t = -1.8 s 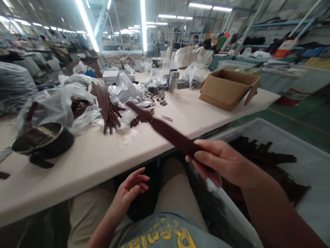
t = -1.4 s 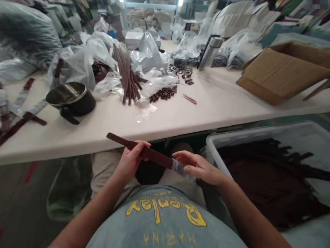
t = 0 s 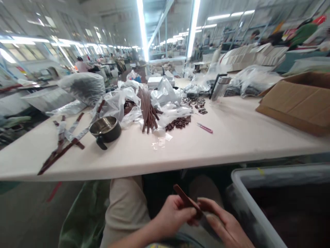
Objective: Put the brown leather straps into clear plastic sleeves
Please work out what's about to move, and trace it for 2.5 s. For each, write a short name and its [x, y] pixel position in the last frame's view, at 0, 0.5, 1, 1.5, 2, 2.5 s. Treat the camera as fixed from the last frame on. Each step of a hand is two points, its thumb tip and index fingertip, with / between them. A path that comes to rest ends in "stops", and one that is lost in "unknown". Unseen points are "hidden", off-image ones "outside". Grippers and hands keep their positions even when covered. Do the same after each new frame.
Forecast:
brown leather strap in clear sleeve: [199, 212] [193, 206] [191, 202] [194, 205] [188, 203] [189, 199]
left hand: [197, 208]/[199, 211] [182, 196]/[180, 203] [190, 198]/[188, 205] [189, 208]/[192, 204] [184, 204]/[186, 200] [158, 151]/[158, 140]
right hand: [205, 212]/[196, 202] [194, 213]/[190, 209] [197, 205]/[191, 200] [197, 204]/[195, 210] [192, 204]/[192, 210] [194, 200]/[194, 205]

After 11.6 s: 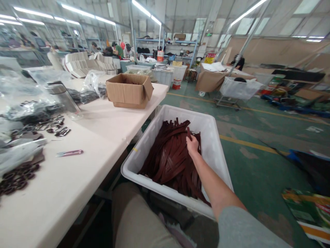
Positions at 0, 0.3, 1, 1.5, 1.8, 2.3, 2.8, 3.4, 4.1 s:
brown leather strap: hidden [151, 168] [131, 183] [139, 177] [141, 184] [134, 185] [134, 196] [136, 192] [141, 184]

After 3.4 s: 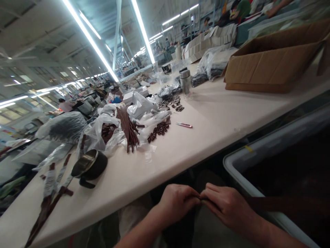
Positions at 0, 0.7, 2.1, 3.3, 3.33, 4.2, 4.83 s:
brown leather strap: [255, 204] [262, 200] [279, 218] [273, 216] [272, 216] [224, 187] [268, 151]
small brown keeper loop: hidden [163, 130] [184, 191] [188, 202] [189, 203] hidden hidden
left hand: [198, 201]/[199, 199] [164, 134]/[165, 132] [185, 192]/[182, 189] [187, 205]/[183, 196] [187, 205]/[183, 197] [168, 186]/[170, 185] outside/[188, 222]
right hand: [205, 197]/[205, 203] [207, 187]/[206, 191] [199, 202]/[199, 195] [201, 209]/[211, 212] [201, 209]/[210, 212] [202, 217]/[193, 211] [249, 153]/[245, 156]

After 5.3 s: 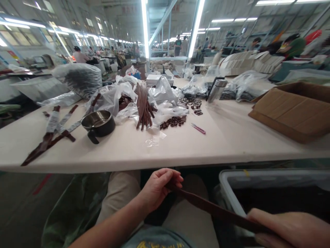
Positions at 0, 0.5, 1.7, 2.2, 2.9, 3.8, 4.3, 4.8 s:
brown leather strap: [229, 217] [214, 209] [183, 170] [185, 167] [212, 203] [213, 207] stops
clear plastic sleeve: hidden hidden [173, 148] [176, 156] [174, 149] stops
left hand: [173, 171]/[179, 177] [197, 185]/[199, 191] [170, 175]/[170, 173] [182, 171]/[179, 174] [176, 157]/[177, 160] [176, 158]/[177, 161] [177, 159]/[178, 163] [177, 162]/[179, 165]

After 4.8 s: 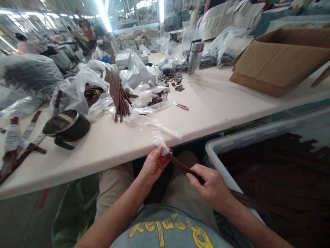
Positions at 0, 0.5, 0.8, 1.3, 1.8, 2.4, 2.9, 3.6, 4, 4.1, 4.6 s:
brown leather strap: [200, 180] [200, 181] [193, 171] [192, 183] [188, 176] [188, 171] [189, 175] [186, 177] [187, 172] [188, 173] [189, 175]
clear plastic sleeve: [157, 136] [157, 136] [161, 140] [167, 145] [171, 145] [174, 142] [176, 148] stops
left hand: [162, 146]/[164, 148] [163, 146]/[164, 149] [172, 153]/[172, 155] [181, 168]/[182, 169] [173, 149]/[176, 151] [183, 158]/[184, 158] [189, 170]/[191, 172] [178, 150]/[180, 153] [179, 153]/[183, 158] [181, 153]/[184, 157] [177, 149]/[181, 153]
right hand: [189, 174]/[191, 182] [189, 174]/[191, 182] [181, 165]/[182, 170] [190, 183]/[189, 194] [183, 171]/[181, 180] [182, 166]/[179, 176] [188, 178]/[185, 189] [188, 183]/[185, 193] [187, 180]/[187, 186] [187, 181]/[186, 183] [188, 173]/[186, 183]

